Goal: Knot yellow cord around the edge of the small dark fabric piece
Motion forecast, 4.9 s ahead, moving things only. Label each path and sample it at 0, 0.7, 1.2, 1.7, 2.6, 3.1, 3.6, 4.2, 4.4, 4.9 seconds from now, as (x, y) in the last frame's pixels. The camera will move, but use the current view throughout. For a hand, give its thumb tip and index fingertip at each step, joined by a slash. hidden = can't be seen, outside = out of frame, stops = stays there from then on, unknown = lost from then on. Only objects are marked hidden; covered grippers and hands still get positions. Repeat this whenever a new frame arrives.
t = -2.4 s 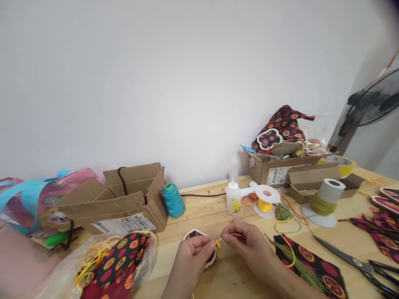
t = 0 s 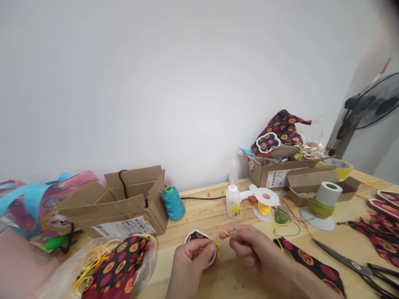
yellow cord: (219, 241) (223, 238) (220, 245) (219, 245) (215, 243) (217, 247) (214, 249) (214, 241) (214, 243) (217, 243)
small dark fabric piece with white edge: (201, 248) (202, 247) (203, 248) (204, 249) (201, 248) (207, 255) (201, 250) (201, 255) (202, 257) (202, 254)
left hand: (216, 242)/(216, 242) (219, 246)/(221, 246) (221, 246)/(226, 251) (220, 244)/(222, 246) (217, 243)/(214, 230) (215, 244)/(212, 233) (211, 243)/(211, 238) (213, 242)/(216, 244) (213, 240)/(216, 247) (219, 246)/(221, 246)
right hand: (231, 230)/(224, 237) (228, 242)/(214, 234) (221, 250)/(217, 259) (224, 246)/(215, 246) (224, 242)/(217, 247) (236, 254)/(246, 269) unknown

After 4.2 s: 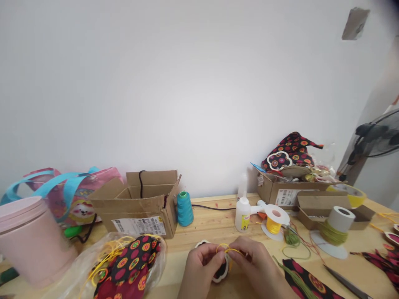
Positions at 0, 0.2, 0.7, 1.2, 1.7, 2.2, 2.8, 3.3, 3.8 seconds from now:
yellow cord: (226, 250) (227, 252) (230, 252) (234, 250) (234, 248) (233, 249) (230, 250) (233, 260) (233, 251)
small dark fabric piece with white edge: (214, 262) (215, 264) (214, 261) (210, 254) (212, 257) (214, 259) (213, 259) (220, 267) (217, 262)
left hand: (227, 250)/(228, 253) (227, 248)/(228, 257) (232, 255)/(232, 256) (235, 264)/(234, 259) (232, 256)/(230, 262) (232, 254)/(237, 253) (228, 253)/(230, 251) (230, 254)/(231, 257) (228, 253)/(230, 257)
right hand: (230, 249)/(228, 260) (229, 247)/(228, 261) (236, 236)/(236, 247) (244, 227)/(241, 240) (245, 225)/(243, 236) (248, 223)/(245, 235) (228, 255)/(228, 259) (229, 256)/(231, 266) (231, 251)/(229, 258)

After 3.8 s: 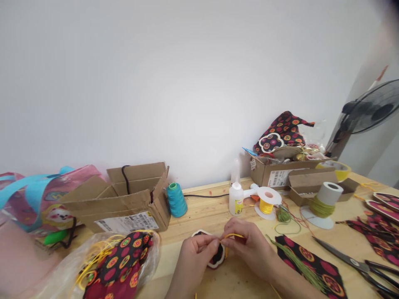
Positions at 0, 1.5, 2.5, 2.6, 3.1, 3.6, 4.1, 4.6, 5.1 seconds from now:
small dark fabric piece with white edge: (210, 250) (211, 255) (217, 258) (217, 258) (213, 252) stops
left hand: (221, 240)/(223, 242) (221, 240)/(223, 246) (227, 245)/(229, 247) (228, 245)/(229, 248) (224, 242)/(225, 241) (232, 249)/(231, 252) (221, 237)/(222, 242) (223, 239)/(224, 241) (223, 239)/(225, 243)
right hand: (223, 238)/(221, 245) (225, 232)/(232, 241) (225, 231)/(231, 239) (224, 231)/(230, 238) (226, 228)/(230, 236) (227, 229)/(228, 235) (223, 238)/(221, 243) (223, 236)/(221, 240) (224, 233)/(226, 242)

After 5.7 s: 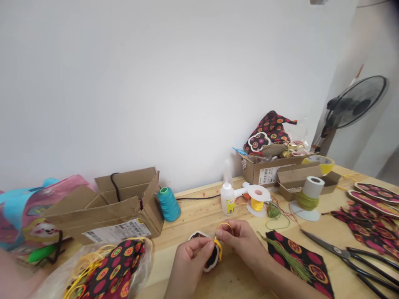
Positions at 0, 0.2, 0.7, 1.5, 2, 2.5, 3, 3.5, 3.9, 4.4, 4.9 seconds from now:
yellow cord: (217, 240) (216, 240) (213, 237) (211, 239) (213, 238) (213, 235) (215, 240) (213, 239) (212, 243) (211, 241) (209, 240)
small dark fabric piece with white edge: (205, 252) (205, 252) (204, 248) (201, 243) (200, 241) (200, 243) (198, 241) (200, 243) stops
left hand: (216, 240)/(220, 244) (213, 239)/(217, 248) (209, 236)/(211, 244) (209, 237)/(210, 238) (210, 237)/(211, 237) (212, 238)/(215, 240) (214, 241)/(217, 243) (214, 240)/(217, 239) (212, 241)/(215, 234) (211, 241)/(214, 235) (209, 240)/(208, 234)
right hand: (216, 231)/(221, 239) (215, 230)/(221, 243) (217, 226)/(221, 236) (215, 238)/(217, 241) (227, 227)/(217, 226) (225, 226)/(217, 223) (213, 244)/(206, 240) (217, 240)/(213, 241) (217, 242)/(213, 245) (216, 244)/(211, 246) (216, 242)/(211, 243)

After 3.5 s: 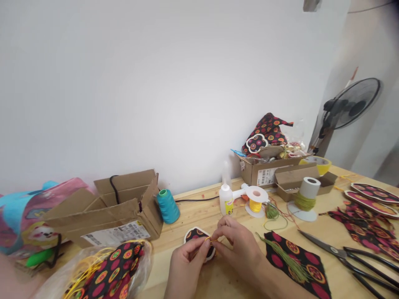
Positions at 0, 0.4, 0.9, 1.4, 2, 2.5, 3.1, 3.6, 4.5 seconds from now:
yellow cord: (211, 241) (210, 244) (209, 242) (208, 241) (209, 243) (213, 251) (211, 245) (215, 241) (212, 241)
left hand: (213, 241)/(215, 240) (211, 243)/(214, 236) (210, 242)/(212, 236) (208, 241)/(207, 236) (214, 245)/(210, 236) (210, 243)/(209, 239) (211, 244)/(210, 238) (215, 246)/(217, 246) (211, 243)/(214, 243)
right hand: (216, 241)/(212, 242) (216, 244)/(212, 247) (215, 245)/(210, 247) (214, 243)/(210, 244) (215, 240)/(219, 249) (255, 223)/(266, 252) (217, 250)/(215, 248) (213, 242)/(215, 247) (214, 236)/(212, 246)

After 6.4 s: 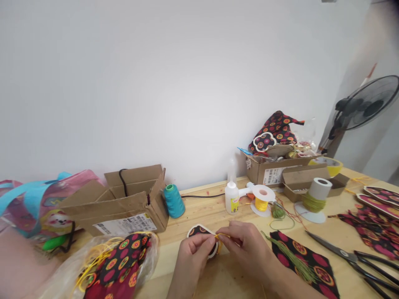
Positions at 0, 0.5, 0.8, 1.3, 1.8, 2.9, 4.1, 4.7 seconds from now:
left hand: (217, 235)/(222, 238) (214, 237)/(221, 240) (218, 238)/(220, 234) (220, 242)/(220, 242) (217, 238)/(218, 239) (224, 242)/(222, 243) (223, 241)/(224, 239) (219, 238)/(220, 239)
right hand: (221, 234)/(216, 245) (221, 234)/(216, 245) (220, 231)/(218, 241) (221, 231)/(219, 241) (220, 230)/(219, 239) (223, 230)/(222, 238) (223, 232)/(219, 239) (226, 228)/(222, 239)

